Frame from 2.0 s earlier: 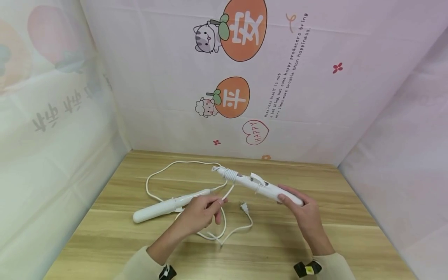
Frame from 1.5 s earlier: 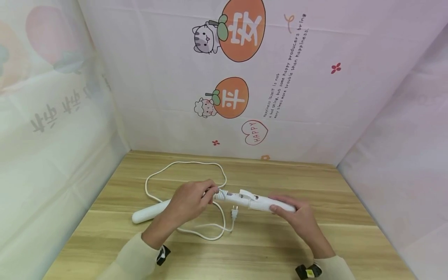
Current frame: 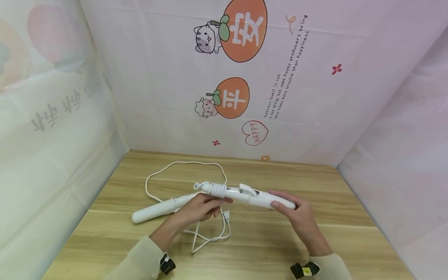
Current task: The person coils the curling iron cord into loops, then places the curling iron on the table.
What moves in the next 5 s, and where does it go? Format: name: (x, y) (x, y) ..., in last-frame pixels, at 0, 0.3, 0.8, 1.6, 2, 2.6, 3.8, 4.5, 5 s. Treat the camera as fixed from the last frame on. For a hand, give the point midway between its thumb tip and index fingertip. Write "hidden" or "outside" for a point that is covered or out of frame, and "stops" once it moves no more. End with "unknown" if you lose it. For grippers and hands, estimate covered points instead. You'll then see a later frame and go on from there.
white curling iron with cord: (249, 197) (250, 191) (260, 186) (249, 215) (250, 213) (251, 192) (251, 192) (247, 212) (247, 202)
left hand: (232, 201) (225, 206) (230, 204) (225, 188) (226, 196) (230, 200) (228, 192) (228, 197) (230, 199)
right hand: (276, 198) (276, 195) (284, 191) (277, 212) (280, 209) (277, 195) (276, 194) (275, 208) (277, 201)

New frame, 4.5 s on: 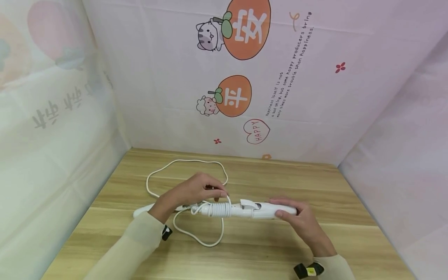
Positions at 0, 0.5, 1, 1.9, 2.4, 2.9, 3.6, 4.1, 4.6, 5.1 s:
white curling iron with cord: (249, 211) (249, 201) (253, 186) (248, 199) (245, 203) (242, 214) (244, 201) (245, 199) (243, 207) (242, 214)
left hand: (230, 196) (232, 198) (228, 204) (229, 209) (226, 198) (225, 202) (232, 208) (227, 216) (225, 206) (228, 204)
right hand: (277, 207) (279, 200) (280, 189) (273, 199) (270, 202) (270, 208) (271, 199) (270, 200) (268, 205) (270, 210)

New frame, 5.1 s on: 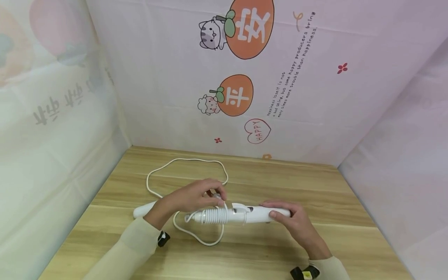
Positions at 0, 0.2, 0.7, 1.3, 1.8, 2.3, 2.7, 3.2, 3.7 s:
white curling iron with cord: (243, 214) (243, 214) (245, 202) (250, 192) (257, 191) (263, 198) stops
left hand: (229, 203) (230, 204) (232, 201) (236, 188) (248, 183) (256, 189) stops
right hand: (271, 210) (272, 209) (273, 200) (274, 199) (277, 201) (280, 206) stops

